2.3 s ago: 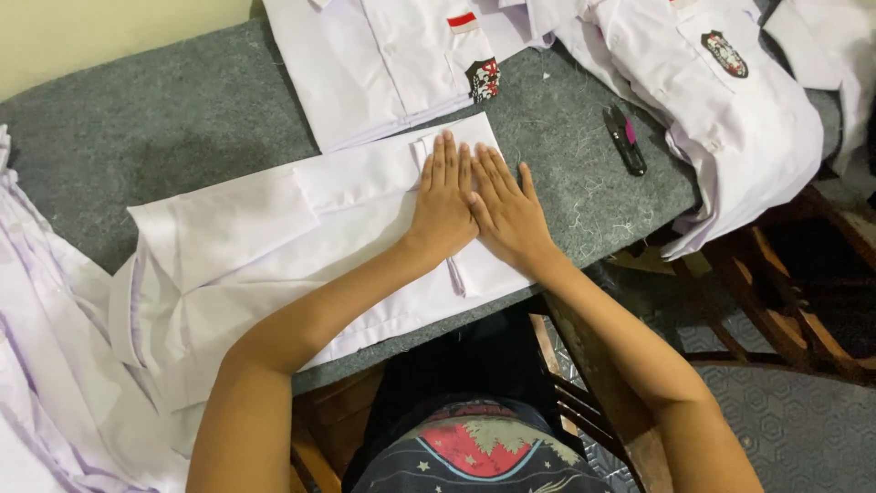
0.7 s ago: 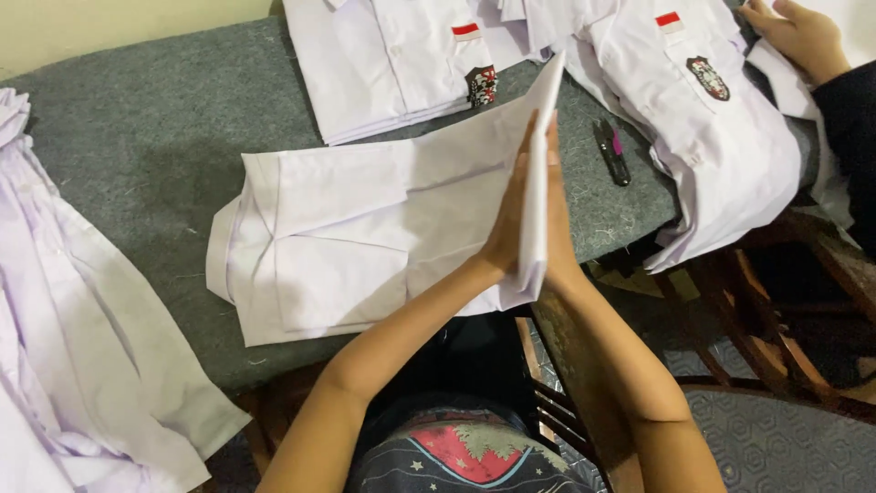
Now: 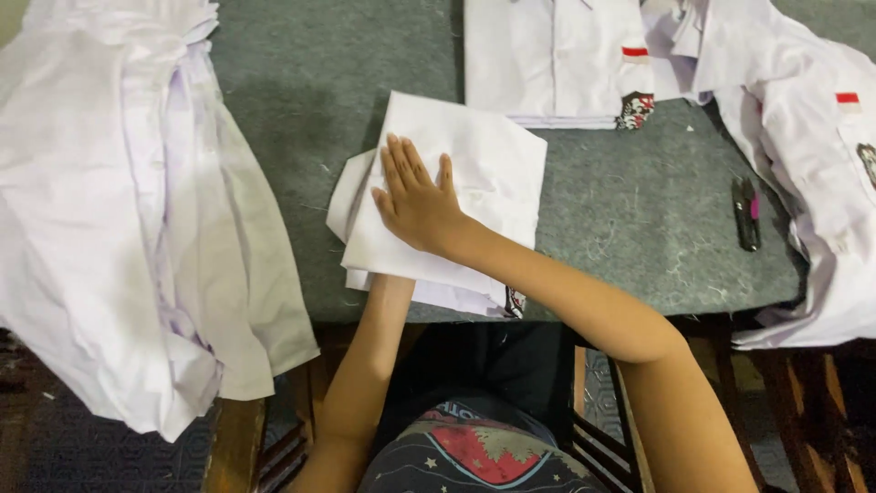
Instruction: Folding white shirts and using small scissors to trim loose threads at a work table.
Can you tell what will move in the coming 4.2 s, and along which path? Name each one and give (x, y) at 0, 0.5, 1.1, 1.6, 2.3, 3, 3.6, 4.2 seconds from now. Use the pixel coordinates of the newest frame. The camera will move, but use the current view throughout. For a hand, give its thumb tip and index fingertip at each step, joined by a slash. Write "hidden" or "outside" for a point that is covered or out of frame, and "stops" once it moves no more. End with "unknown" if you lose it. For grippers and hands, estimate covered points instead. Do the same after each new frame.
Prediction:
white collared shirt with badge: (445, 205) (446, 212) (446, 217) (429, 225) (499, 239) (494, 243) (494, 242) (487, 243)
left hand: (410, 196)/(439, 170) (333, 220)/(381, 196) (356, 252)/(337, 256) (329, 247)/(334, 250) (421, 141)/(429, 146) (408, 171)/(397, 161) (405, 270)/(396, 265) (395, 317)/(389, 315)
right hand: (376, 189)/(385, 151) (373, 194)/(386, 165) (375, 194)/(380, 161) (410, 139)/(441, 140) (591, 190)/(586, 202) (571, 165)/(587, 167) (412, 209)/(402, 173) (412, 204)/(397, 168)

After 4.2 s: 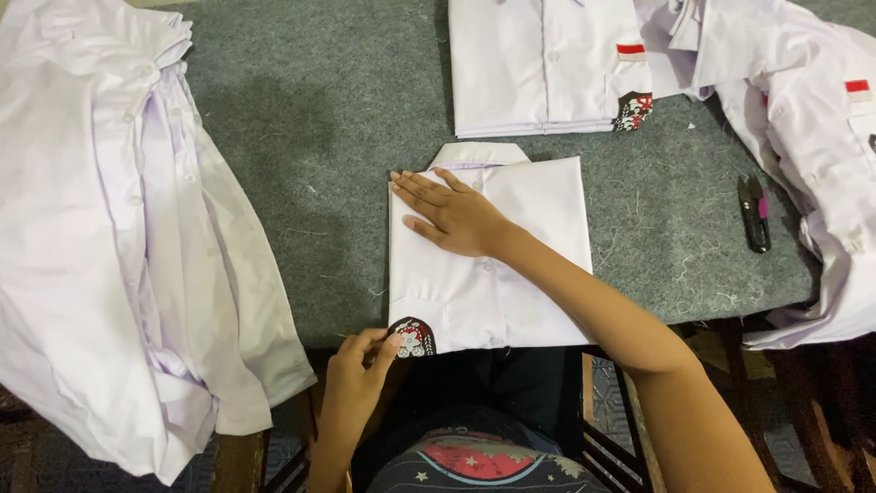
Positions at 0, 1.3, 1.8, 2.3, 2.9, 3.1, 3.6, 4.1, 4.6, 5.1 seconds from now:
left hand: (398, 340)/(392, 336) (471, 236)/(448, 191) (470, 236)/(449, 190) (471, 248)/(459, 200) (476, 294)/(467, 244) (475, 287)/(461, 237) (448, 221)/(424, 183) (404, 261)/(391, 260) (408, 266)/(390, 278) (426, 254)/(434, 245)
right hand: (409, 221)/(392, 184) (541, 207)/(549, 170) (509, 271)/(506, 229) (546, 284)/(556, 238) (481, 288)/(479, 241) (510, 257)/(508, 215) (524, 208)/(542, 176) (508, 234)/(517, 197) (500, 238)/(512, 202) (511, 228)/(515, 201)

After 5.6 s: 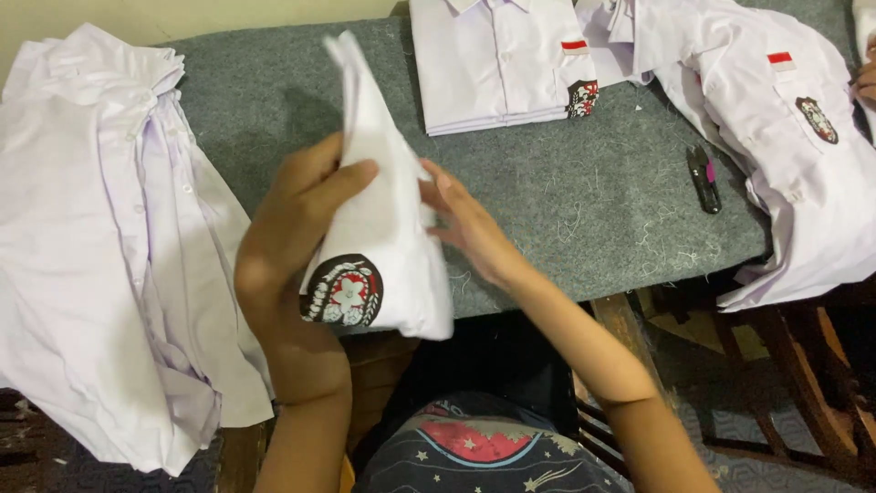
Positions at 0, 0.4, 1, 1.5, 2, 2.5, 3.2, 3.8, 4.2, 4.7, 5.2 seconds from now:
white collared shirt with badge: (386, 219) (409, 228) (436, 244) (469, 237) stops
left hand: (382, 173)/(385, 168) (492, 210)/(470, 168) (394, 239)/(394, 214) (377, 220)/(374, 223) (384, 155)/(379, 176) (371, 157)/(377, 184) (449, 240)/(442, 200) (453, 242)/(442, 203) (447, 242)/(441, 204) (459, 247)/(441, 204) (459, 249)/(441, 205)
right hand: (444, 176)/(417, 162) (467, 172)/(440, 170) (507, 191)/(514, 181) (541, 181)/(550, 172) (547, 143)/(550, 151) (548, 143)/(555, 139) (493, 234)/(497, 202) (491, 310)/(495, 226) (518, 334)/(510, 344) (535, 315)/(531, 323) (542, 309)/(534, 292)

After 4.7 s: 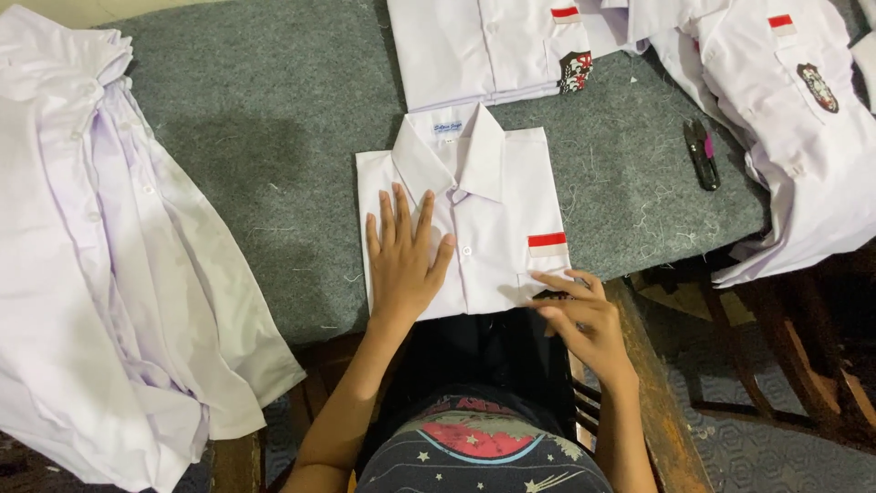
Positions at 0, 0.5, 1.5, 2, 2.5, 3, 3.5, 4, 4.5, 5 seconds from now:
black and pink thread snips: (702, 155) (702, 155) (702, 155) (702, 155) (702, 155) (702, 155) (703, 152) (621, 179) (504, 270) (502, 261)
left hand: (452, 238)/(430, 192) (453, 239)/(430, 192) (417, 235)/(413, 199) (388, 247)/(382, 212) (475, 257)/(467, 242) (474, 246)/(465, 247) (479, 243)/(467, 248) (469, 240)/(462, 246) (458, 232)/(451, 242) (454, 228)/(452, 242)
right hand: (536, 307)/(531, 314) (543, 300)/(534, 282) (515, 255)/(512, 228) (476, 245)/(477, 246) (486, 241)/(485, 239) (560, 208)/(558, 202) (688, 167)/(715, 157) (611, 193)/(623, 176) (493, 278)/(506, 268) (491, 264)/(503, 259)

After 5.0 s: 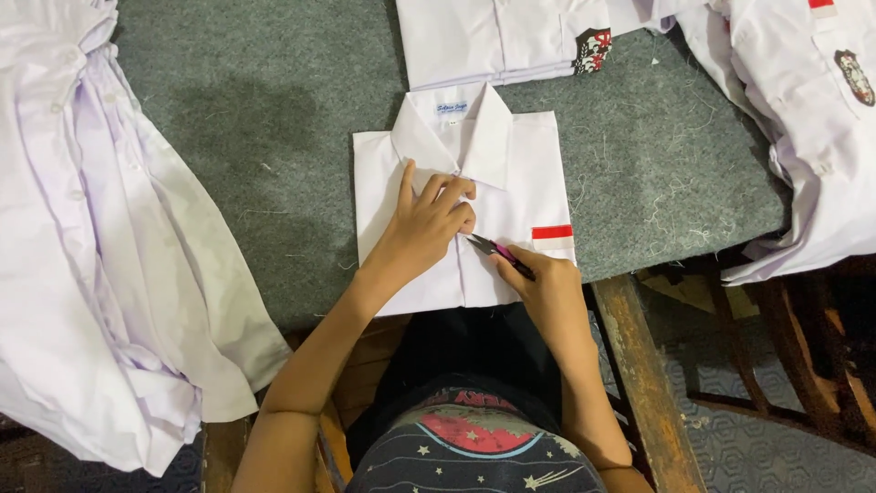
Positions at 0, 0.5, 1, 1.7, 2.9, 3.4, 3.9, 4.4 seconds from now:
black and pink thread snips: (504, 255) (499, 251) (554, 229) (653, 196) stops
left hand: (455, 217)/(452, 231) (456, 215)/(456, 230) (439, 201)/(437, 209) (372, 197)/(363, 158) (448, 156)/(425, 113) (408, 172)/(383, 132) (456, 231)/(441, 176) (485, 265)/(477, 207)
right hand: (491, 257)/(505, 251) (487, 253)/(498, 246) (540, 233)/(545, 225) (550, 197)/(551, 157) (454, 142)/(470, 110) (496, 140)/(515, 111) (512, 221)/(523, 175) (554, 270)/(569, 233)

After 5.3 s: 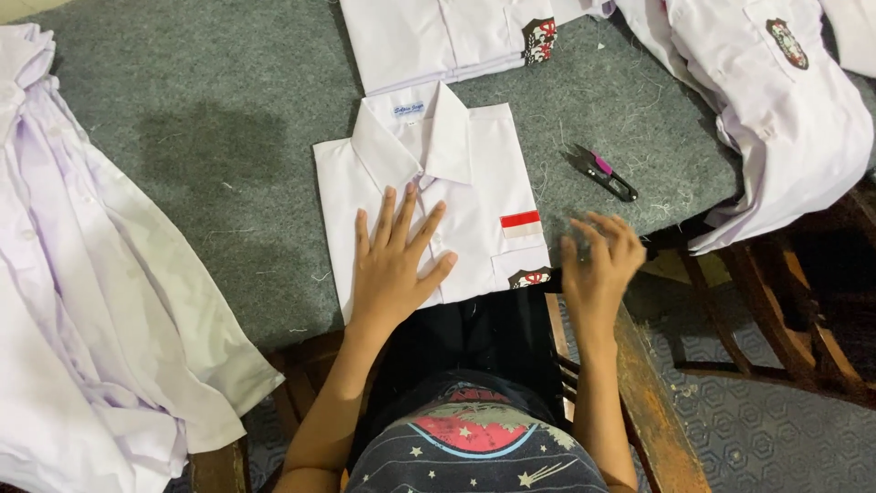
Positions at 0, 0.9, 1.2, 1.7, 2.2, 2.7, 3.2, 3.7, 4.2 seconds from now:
white collared shirt with badge: (431, 208) (431, 208) (431, 208) (429, 214) (430, 211) (425, 50) outside outside outside
left hand: (455, 257)/(443, 204) (419, 258)/(423, 222) (428, 251)/(421, 207) (331, 215)/(316, 190) (330, 190)/(330, 197) (299, 2)/(296, 8) outside outside outside
right hand: (559, 238)/(568, 226) (508, 246)/(505, 226) (435, 254)/(439, 215) (506, 176)/(526, 166) (505, 164)/(514, 172) outside/(542, 15) outside outside outside

